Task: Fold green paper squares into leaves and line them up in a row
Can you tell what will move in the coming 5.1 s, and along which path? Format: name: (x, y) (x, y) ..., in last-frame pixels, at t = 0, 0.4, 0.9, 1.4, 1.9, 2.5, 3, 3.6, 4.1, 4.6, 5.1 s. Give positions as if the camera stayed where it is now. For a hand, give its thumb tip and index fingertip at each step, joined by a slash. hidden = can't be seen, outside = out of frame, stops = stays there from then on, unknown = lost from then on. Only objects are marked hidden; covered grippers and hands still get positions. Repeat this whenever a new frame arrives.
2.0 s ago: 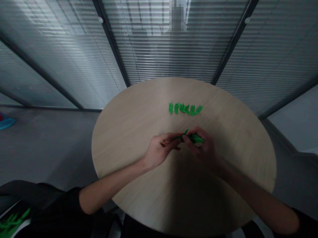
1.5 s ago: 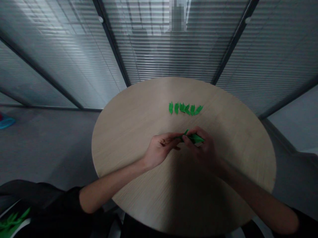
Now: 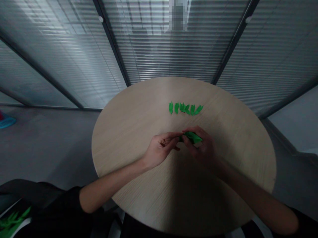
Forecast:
folded green paper: (189, 137) (189, 136) (189, 136) (189, 138) (189, 137) (188, 137) (187, 137) (186, 136) (182, 137) (179, 137) (178, 136)
left hand: (182, 139)/(186, 137) (180, 138)/(186, 137) (181, 141)/(186, 136) (180, 138)/(185, 137) (180, 139)/(185, 136) (180, 140)/(183, 137) (178, 140)/(181, 137) (178, 140)/(179, 138) (180, 139)/(177, 137) (177, 139)/(174, 136) (176, 139)/(175, 134)
right hand: (184, 136)/(183, 134) (184, 136)/(184, 134) (185, 136)/(186, 133) (185, 136)/(190, 139) (185, 136)/(189, 139) (183, 137)/(187, 140) (183, 137)/(187, 139) (183, 137)/(185, 138) (181, 139)/(183, 139) (180, 143)/(181, 139) (182, 140)/(183, 139)

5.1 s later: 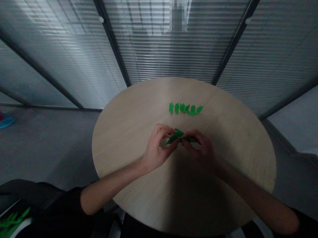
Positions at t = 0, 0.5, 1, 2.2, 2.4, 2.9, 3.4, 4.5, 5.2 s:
folded green paper: (178, 136) (176, 139) (173, 140) (170, 138) stops
left hand: (177, 140)/(175, 135) (179, 144)/(178, 142) (178, 142)/(178, 141) (176, 138)/(171, 138) stops

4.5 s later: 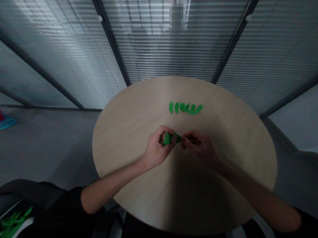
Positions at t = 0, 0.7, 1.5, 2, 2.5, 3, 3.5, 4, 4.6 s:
folded green paper: (170, 138) (170, 139) (173, 140) (175, 140) (176, 140) (177, 140) (178, 137) stops
left hand: (177, 138)/(173, 137) (176, 138)/(173, 138) (178, 144)/(176, 138) (179, 145)/(177, 136) (176, 148)/(180, 135) (176, 149)/(181, 132) (174, 137)/(174, 138) (180, 136)/(173, 137) (178, 144)/(180, 138)

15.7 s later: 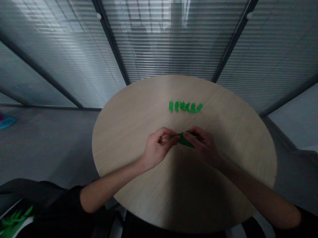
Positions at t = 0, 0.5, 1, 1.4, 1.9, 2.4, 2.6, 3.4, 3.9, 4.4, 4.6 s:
folded green paper: (182, 139) (182, 139) (183, 138) (182, 136) (182, 137) (182, 136) (183, 136) (183, 137) (181, 139) (178, 130) (177, 130)
left hand: (181, 138)/(176, 138) (182, 139)/(176, 138) (181, 140)/(177, 137) (182, 143)/(178, 135) (180, 138)/(177, 138) (181, 139)/(179, 136) (181, 139)/(178, 138) (179, 139)/(177, 140) (180, 138)/(176, 139) (177, 138)/(171, 125) (175, 137)/(172, 127)
right hand: (183, 133)/(185, 139) (183, 134)/(185, 139) (184, 133)/(184, 138) (186, 130)/(186, 135) (180, 138)/(182, 140) (181, 137)/(183, 140) (181, 137)/(183, 140) (181, 139)/(184, 142) (181, 136)/(183, 141) (183, 133)/(180, 132) (184, 132)/(179, 132)

